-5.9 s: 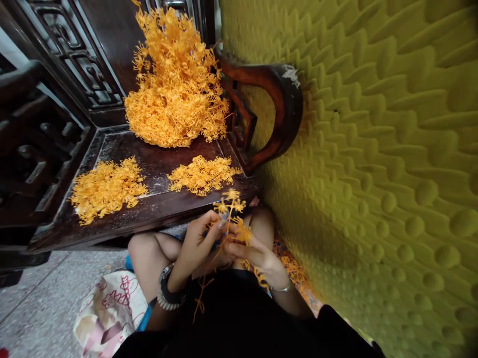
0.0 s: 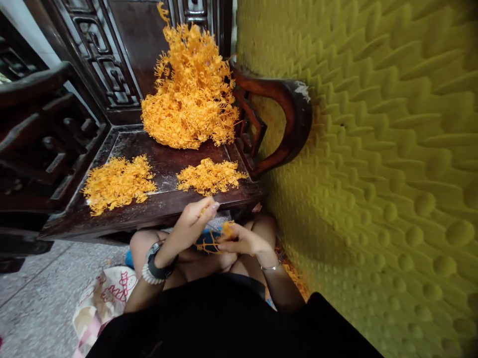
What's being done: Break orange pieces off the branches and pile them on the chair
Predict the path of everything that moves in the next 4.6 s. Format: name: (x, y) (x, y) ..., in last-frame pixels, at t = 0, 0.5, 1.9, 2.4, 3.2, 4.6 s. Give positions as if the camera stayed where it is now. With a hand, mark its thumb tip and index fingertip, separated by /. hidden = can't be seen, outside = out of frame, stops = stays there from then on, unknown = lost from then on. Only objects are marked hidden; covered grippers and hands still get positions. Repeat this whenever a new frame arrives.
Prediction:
orange plastic branch: (218, 240) (224, 227) (248, 257) (236, 249) (227, 259) (205, 245)
handful of small orange pieces: (203, 211) (205, 221) hidden hidden hidden hidden
left hand: (216, 207)/(211, 222) (220, 208)/(209, 225) (222, 222)/(238, 215) (237, 256)/(247, 224) (233, 260)/(235, 246) (210, 248)/(209, 250)
right hand: (219, 249)/(233, 254) (217, 239)/(234, 249) (292, 203)/(294, 217) (242, 203)/(234, 208) (255, 201)/(247, 215) (206, 256)/(203, 250)

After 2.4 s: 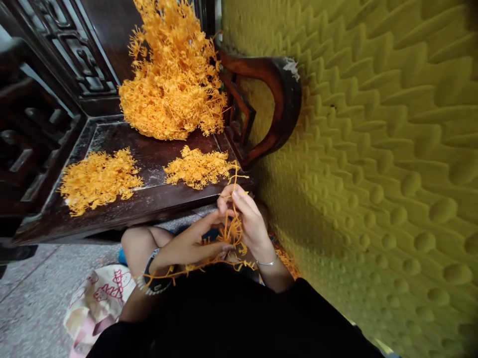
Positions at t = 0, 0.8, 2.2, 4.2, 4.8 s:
orange plastic branch: (228, 239) (220, 249) (199, 235) (213, 237) (211, 240)
left hand: (230, 245)/(239, 213) (226, 249)/(228, 235) (204, 238)/(204, 240) (103, 233)/(102, 223) (150, 217)/(160, 219)
right hand: (232, 191)/(224, 197) (246, 189)/(239, 204) (200, 246)/(197, 241) (228, 226)/(236, 243) (217, 243)/(237, 260)

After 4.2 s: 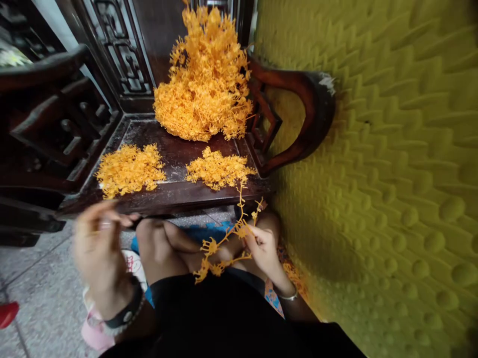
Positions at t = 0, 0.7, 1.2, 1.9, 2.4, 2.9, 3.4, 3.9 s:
orange plastic branch: (228, 239) (228, 241) (282, 206) (249, 226) (231, 237) (256, 253) (243, 246) (225, 246)
handful of small orange pieces: hidden hidden hidden (214, 222) (190, 211) (84, 219) (145, 216) (188, 213)
left hand: (135, 218)/(134, 210) (174, 210)/(181, 214) unknown
right hand: (244, 230)/(249, 249) (234, 244)/(252, 264) (279, 224)/(287, 249) (242, 232)/(253, 258) (232, 245)/(249, 269) (242, 273)/(261, 286) (224, 260)/(247, 267) (237, 270)/(222, 244)

